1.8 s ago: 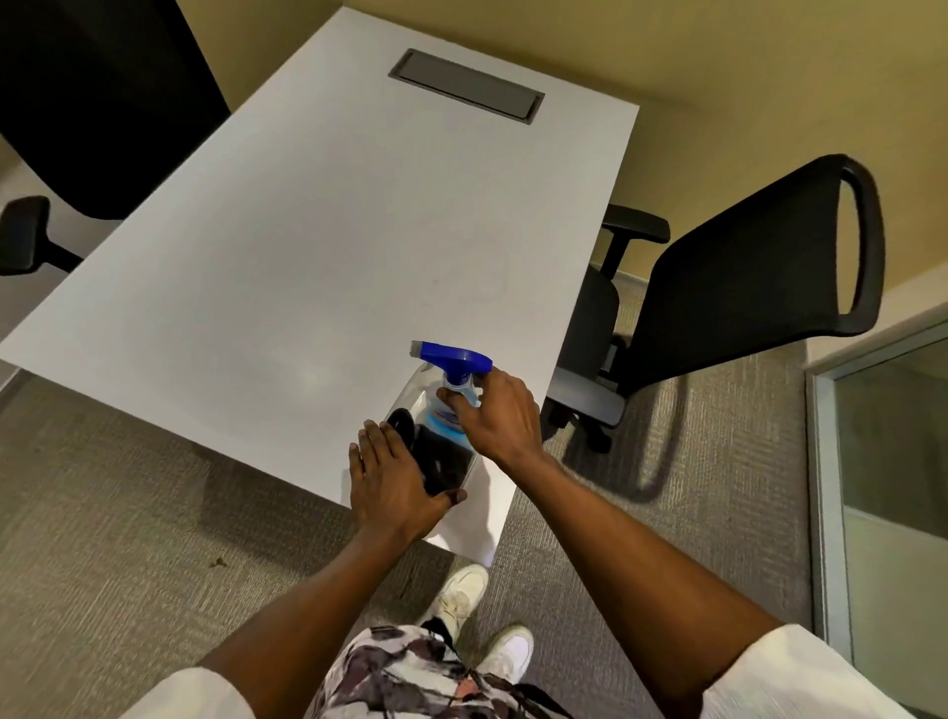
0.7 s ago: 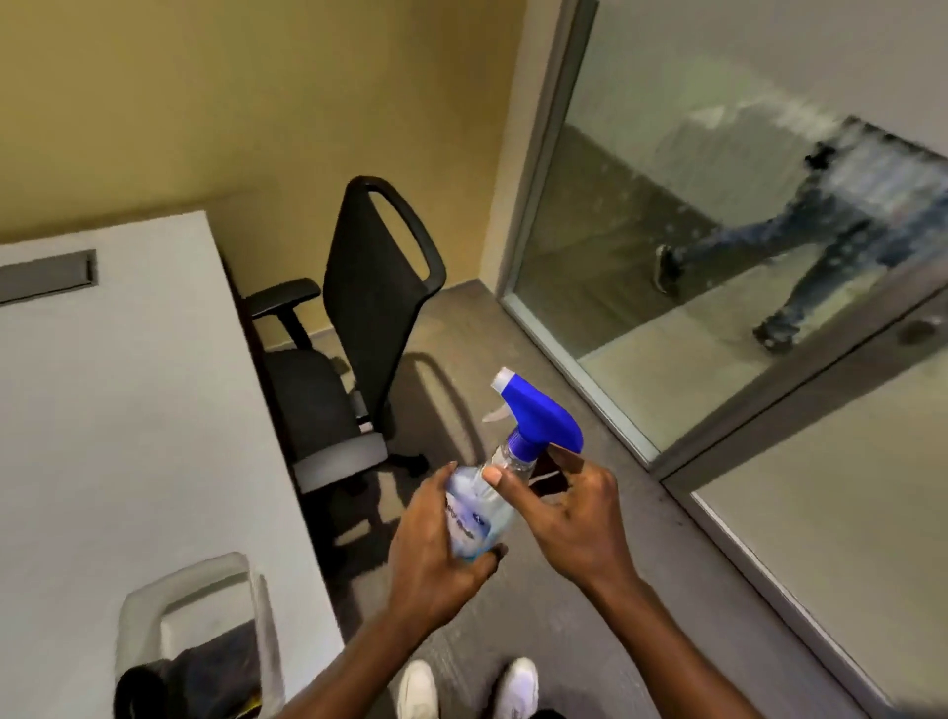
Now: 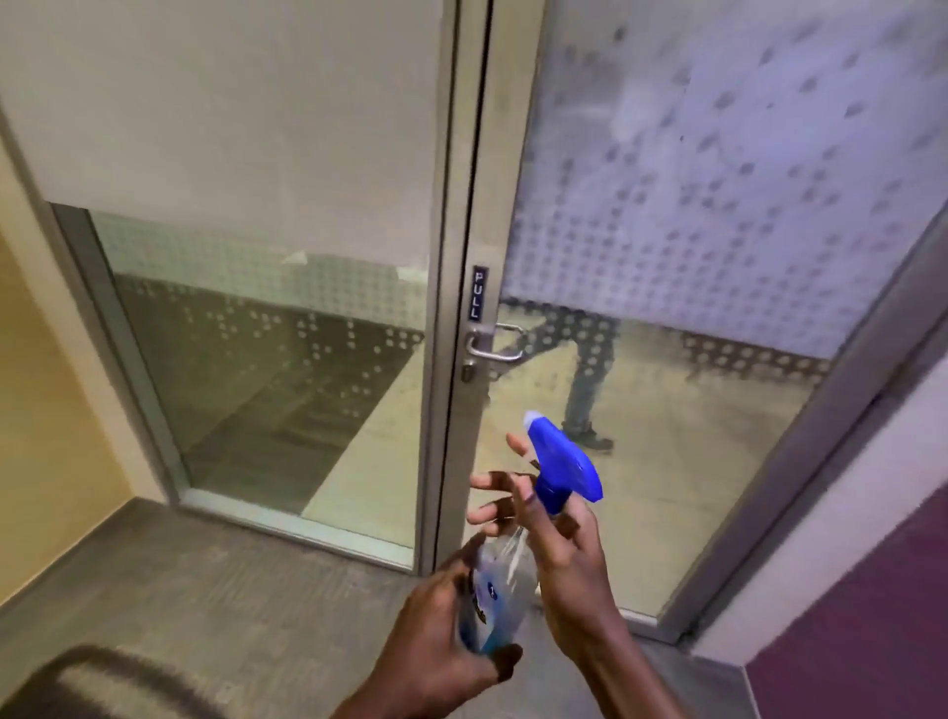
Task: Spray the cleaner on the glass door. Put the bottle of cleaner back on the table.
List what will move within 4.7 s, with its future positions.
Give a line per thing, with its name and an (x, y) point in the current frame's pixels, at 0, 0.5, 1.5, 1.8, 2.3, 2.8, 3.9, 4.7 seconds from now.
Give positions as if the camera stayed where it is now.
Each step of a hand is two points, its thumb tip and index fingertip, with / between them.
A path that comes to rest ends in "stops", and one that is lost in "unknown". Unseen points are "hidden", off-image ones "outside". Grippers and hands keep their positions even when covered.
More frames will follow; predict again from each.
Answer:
clear spray bottle with blue trigger: (515, 549) (684, 371) (655, 220) (729, 228) (848, 228) (798, 269) (416, 458) outside
left hand: (522, 650)/(505, 524) (651, 454)/(665, 385) (635, 299)/(657, 247) (690, 312)/(717, 269) (798, 306)/(810, 276) (756, 345)/(751, 302) (461, 510)/(392, 481) outside
right hand: (515, 477)/(509, 441) (718, 268)/(691, 282) (697, 118)/(674, 155) (792, 111)/(758, 154) (932, 108)/(899, 149) (825, 191)/(808, 208) (397, 480)/(414, 463) outside

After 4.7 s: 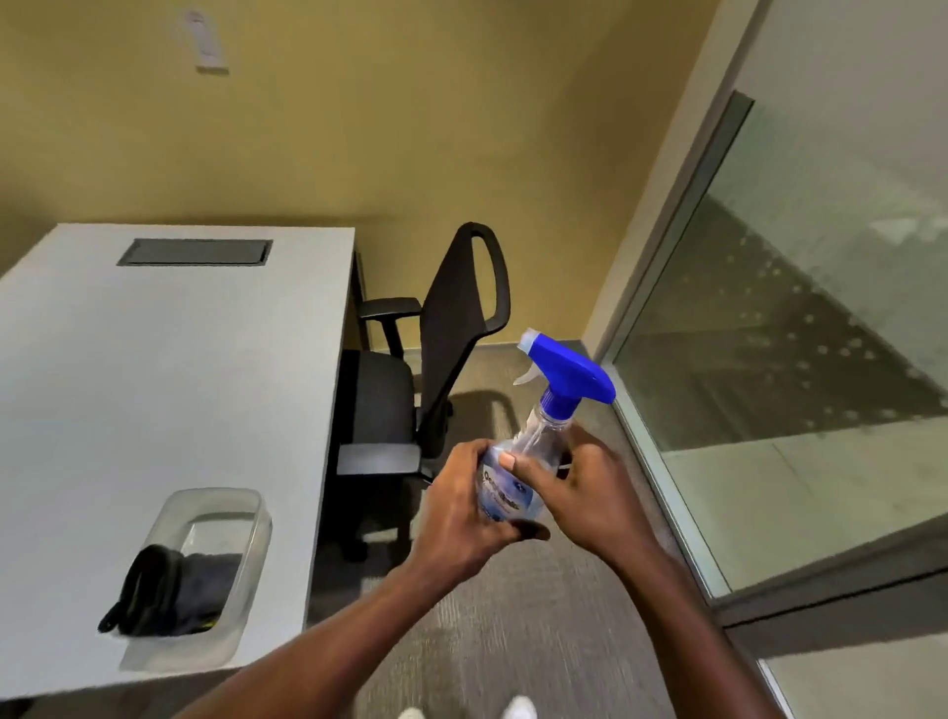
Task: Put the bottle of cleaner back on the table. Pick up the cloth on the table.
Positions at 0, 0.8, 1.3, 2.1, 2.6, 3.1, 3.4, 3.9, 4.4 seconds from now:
clear spray bottle with blue trigger: (530, 452) (345, 418) (255, 420) (248, 442) (235, 440) stops
gray and yellow cloth: (178, 593) (178, 593) (178, 593) (178, 593) (178, 593) (175, 591) (179, 581) (155, 517) (259, 456)
left hand: (554, 526)/(500, 448) (387, 450)/(326, 428) (237, 570)/(100, 577) (227, 579)/(93, 602) (226, 588)/(94, 602) (230, 590)/(92, 599) (228, 593)/(93, 596) (228, 595)/(101, 586) (273, 506)/(208, 475)
right hand: (508, 451)/(531, 440) (334, 435)/(346, 412) (242, 437)/(263, 407) (238, 459)/(259, 428) (194, 510)/(189, 494) (158, 571)/(141, 547) (153, 556)/(164, 542) (160, 503)/(183, 494) (272, 426)/(279, 432)

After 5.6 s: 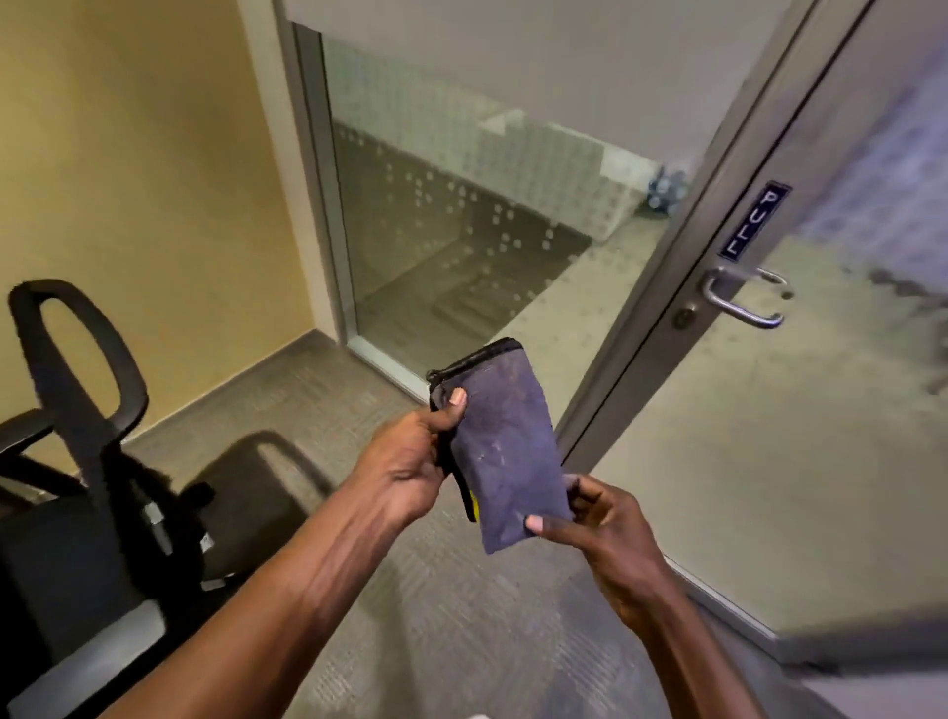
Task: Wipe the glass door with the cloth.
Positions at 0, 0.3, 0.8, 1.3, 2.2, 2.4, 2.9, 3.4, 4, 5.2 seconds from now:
gray and yellow cloth: (501, 445) (638, 394) (775, 329) outside outside outside outside outside outside outside
left hand: (472, 399)/(473, 392) (589, 387)/(582, 373) (717, 331)/(729, 307) (894, 229)/(900, 181) (914, 196)/outside (910, 197)/outside (909, 194)/outside (898, 198)/outside (917, 213)/outside (920, 261)/outside
right hand: (522, 528)/(533, 491) (710, 409)/(692, 395) (817, 328)/(860, 316) outside outside outside outside outside outside outside

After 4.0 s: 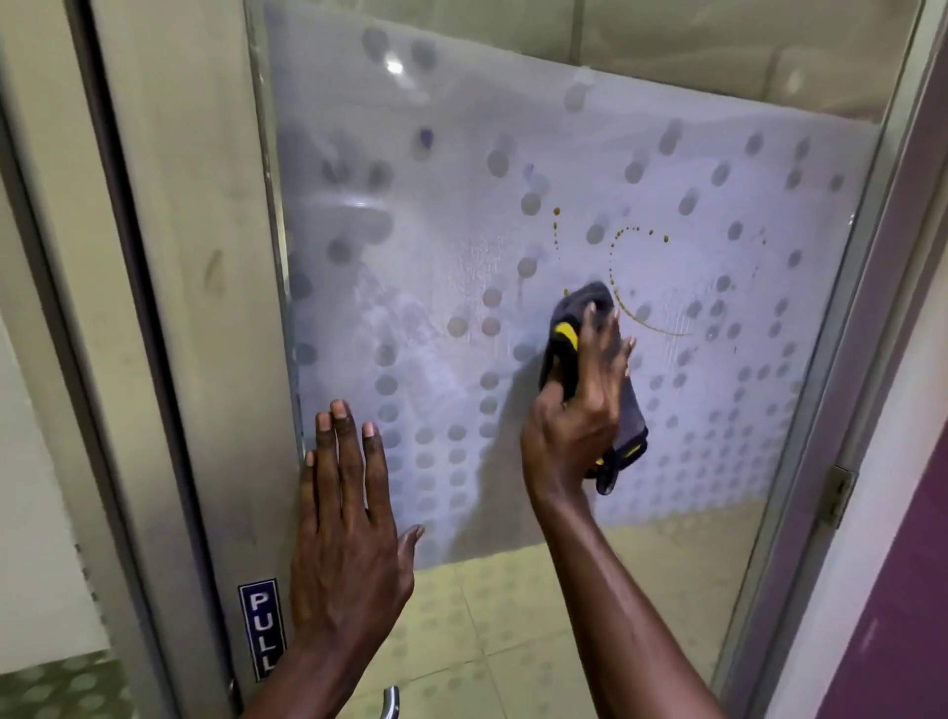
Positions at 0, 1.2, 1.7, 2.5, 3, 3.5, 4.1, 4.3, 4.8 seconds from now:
gray and yellow cloth: (590, 385) (721, 401) (753, 432) (753, 430) (674, 445) (608, 507) (641, 514) (682, 504) (694, 438)
left hand: (419, 534)/(357, 423) (460, 559)/(430, 450) (504, 550)/(463, 455) (505, 551)/(464, 457) (504, 552)/(460, 454) (505, 552)/(463, 453) (543, 548)/(526, 466) (557, 534)/(539, 457) (587, 535)/(537, 460)
right hand: (563, 372)/(593, 318) (708, 408)/(746, 359) (743, 448)/(774, 398) (743, 440)/(775, 394) (678, 475)/(680, 416) (609, 538)/(620, 476) (637, 544)/(660, 480) (688, 522)/(683, 470) (697, 458)/(664, 406)

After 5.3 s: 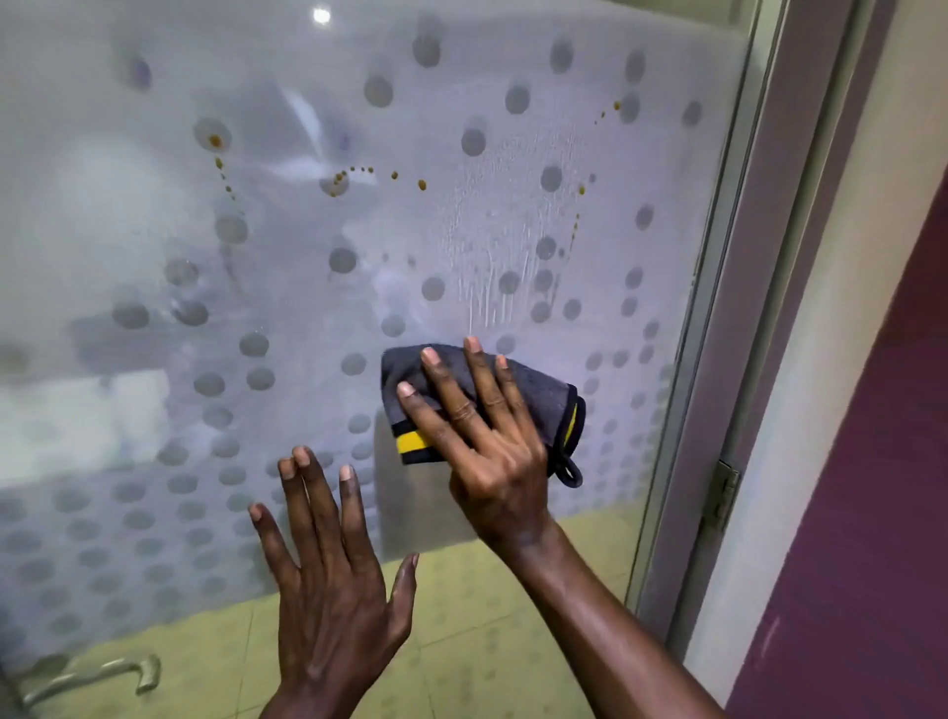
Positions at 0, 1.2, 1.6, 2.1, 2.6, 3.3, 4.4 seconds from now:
gray and yellow cloth: (480, 408) (646, 252) (599, 262) (565, 255) (576, 255) (486, 313) (366, 320)
left hand: (409, 550)/(338, 466) (451, 480)/(389, 394) (472, 474)/(418, 383) (489, 472)/(439, 382) (485, 473)/(440, 383) (423, 478)/(336, 397) (316, 483)/(188, 408)
right hand: (476, 410)/(421, 370) (645, 276)/(649, 184) (605, 278)/(572, 212) (561, 258)/(512, 211) (564, 269)/(520, 216) (463, 320)/(393, 303) (349, 327)/(261, 322)

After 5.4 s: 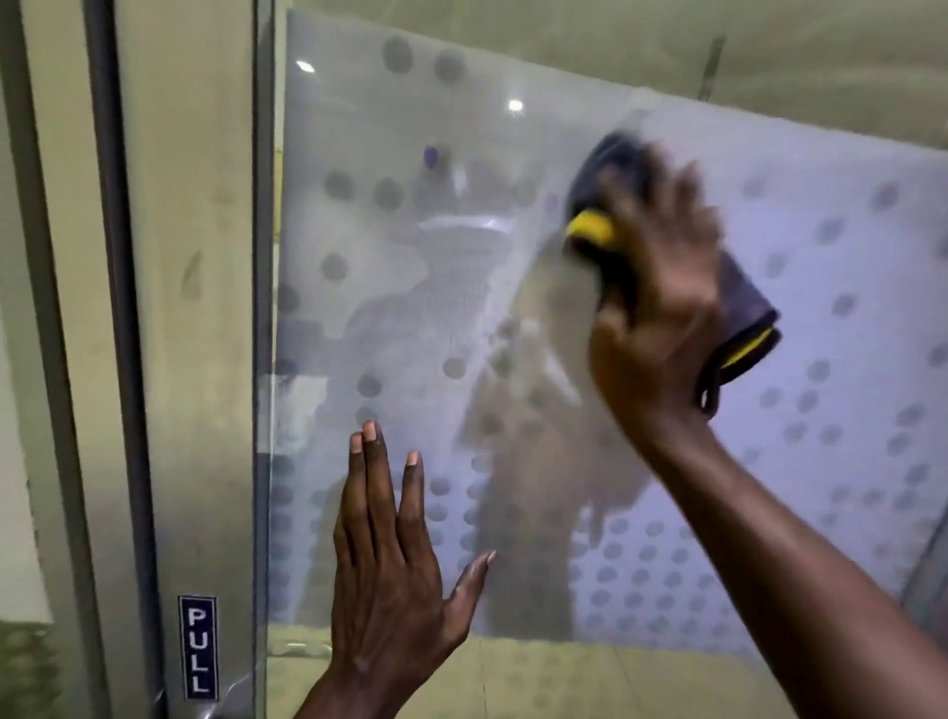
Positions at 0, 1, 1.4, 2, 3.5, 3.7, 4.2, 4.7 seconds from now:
gray and yellow cloth: (667, 270) (612, 149) (528, 217) (567, 283) (692, 418) (620, 482) (529, 551) (433, 450)
left hand: (489, 538)/(401, 448) (406, 536)/(316, 436) (396, 545)/(311, 439) (398, 544)/(317, 443) (514, 572)/(447, 468) (499, 572)/(434, 470) (405, 575)/(317, 485) (393, 575)/(307, 490)
right hand: (623, 258)/(604, 179) (593, 134)/(588, 9) (507, 206)/(455, 147) (563, 280)/(526, 214) (654, 436)/(641, 354) (606, 485)/(561, 436) (508, 553)/(461, 513) (403, 451)/(361, 422)

